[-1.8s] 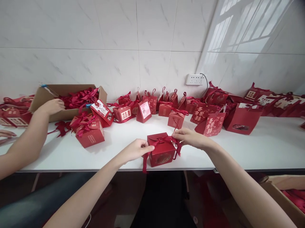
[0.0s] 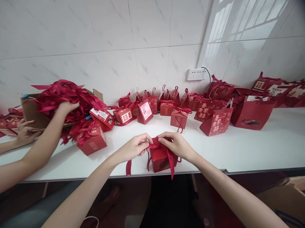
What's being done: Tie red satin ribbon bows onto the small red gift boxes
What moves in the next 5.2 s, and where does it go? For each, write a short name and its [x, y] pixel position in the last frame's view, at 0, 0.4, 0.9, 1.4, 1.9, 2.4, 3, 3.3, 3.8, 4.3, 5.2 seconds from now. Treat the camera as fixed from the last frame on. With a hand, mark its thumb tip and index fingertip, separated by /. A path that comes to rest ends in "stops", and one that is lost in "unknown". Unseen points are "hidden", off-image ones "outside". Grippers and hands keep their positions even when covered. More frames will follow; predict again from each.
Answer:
red satin ribbon: [156, 143] [157, 143] [158, 142] [159, 141] [159, 140] [161, 143] [161, 143] [162, 145] [163, 147] [164, 147] [164, 144]
left hand: [150, 144]/[151, 146] [152, 150]/[152, 145] [156, 142]/[152, 144] [159, 132]/[158, 133] [158, 142]/[158, 144] [161, 140]/[163, 147] [159, 140]/[162, 148] [157, 142]/[158, 148] [154, 149]/[154, 152] [153, 150]/[152, 152] [154, 152]/[164, 145]
right hand: [159, 139]/[154, 142] [160, 141]/[159, 136] [159, 139]/[155, 141] [161, 141]/[156, 145] [162, 138]/[160, 140] [162, 138]/[160, 141] [163, 146]/[162, 146] [166, 145]/[165, 148] [174, 141]/[176, 148] [171, 140]/[178, 151] [169, 142]/[182, 152]

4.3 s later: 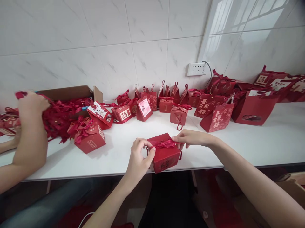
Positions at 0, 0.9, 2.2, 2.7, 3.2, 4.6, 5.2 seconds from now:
small red gift box with cord handle: [163, 153] [164, 154] [163, 156] [164, 160] stops
red satin ribbon: [163, 144] [163, 142] [160, 148] [155, 153] [162, 149] [160, 148] [162, 151]
left hand: [152, 147]/[151, 149] [153, 149]/[163, 142] [151, 155]/[149, 153] [150, 156]/[150, 157] [150, 158]/[159, 149] [156, 151]/[162, 142] [155, 152]/[155, 147]
right hand: [170, 137]/[178, 147] [168, 139]/[181, 149] [162, 132]/[165, 135] [152, 149]/[154, 149] [151, 141]/[155, 144] [164, 149]/[170, 152] [168, 143]/[172, 152]

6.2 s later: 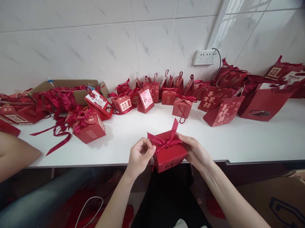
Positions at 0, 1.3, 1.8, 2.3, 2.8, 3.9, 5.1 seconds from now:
red satin ribbon: [166, 143] [171, 138] [173, 138] [171, 138] [169, 139] [169, 142] [170, 138]
left hand: [155, 145]/[151, 149] [166, 137]/[176, 139] [166, 137]/[174, 138] [159, 131]/[161, 127] [157, 132]/[150, 142] [163, 145]/[157, 133] [169, 134]/[173, 137]
right hand: [178, 135]/[172, 137] [163, 120]/[170, 127] [167, 124]/[173, 128] [185, 140]/[192, 162] [184, 141]/[187, 159] [198, 136]/[189, 137] [178, 153]/[184, 168]

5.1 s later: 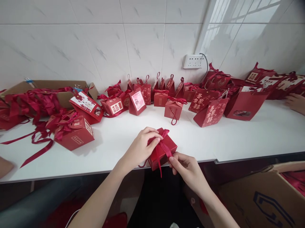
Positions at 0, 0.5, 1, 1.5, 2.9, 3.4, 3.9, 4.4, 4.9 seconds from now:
small red gift box with cord handle: [162, 151] [162, 151] [162, 151] [161, 149] [159, 150] [160, 153] [160, 151] [155, 155] [156, 157]
red satin ribbon: [161, 141] [163, 143] [163, 143] [163, 140] [159, 142] [158, 145] [158, 145] [157, 148] [156, 149]
left hand: [160, 137]/[164, 140] [162, 138]/[163, 140] [163, 140]/[164, 141] [161, 138]/[161, 128] [147, 138]/[147, 142] [151, 136]/[149, 141] [150, 136]/[147, 140] [150, 138]/[148, 140] [150, 141]/[147, 142]
right hand: [169, 156]/[175, 171] [163, 164]/[165, 173] [163, 172]/[157, 195] [168, 125]/[178, 139] [173, 138]/[176, 148] [174, 138]/[178, 145] [153, 171]/[152, 172] [163, 175]/[155, 179] [159, 209]/[153, 205]

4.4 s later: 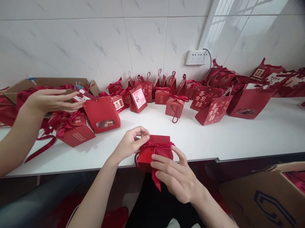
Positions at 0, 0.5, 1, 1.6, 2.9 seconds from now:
small red gift box with cord handle: [155, 153] [156, 155] [156, 155] [155, 153] [274, 192]
red satin ribbon: [157, 146] [157, 147] [157, 147] [155, 146] [270, 185]
left hand: [150, 136]/[149, 138] [150, 139]/[147, 140] [145, 138]/[142, 144] [141, 137]/[141, 142] [199, 154]/[191, 158]
right hand: [163, 173]/[155, 177] [158, 206]/[152, 202] [173, 140]/[178, 155] [172, 164]/[176, 136] [269, 211]/outside

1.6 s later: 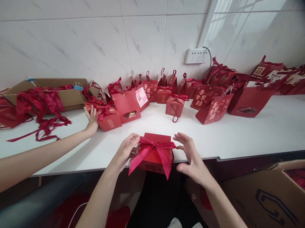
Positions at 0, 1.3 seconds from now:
small red gift box with cord handle: [156, 153] [276, 191]
red satin ribbon: [156, 146] [272, 184]
left hand: [142, 136]/[141, 141] [200, 153]/[192, 158]
right hand: [173, 163]/[177, 135] [271, 209]/outside

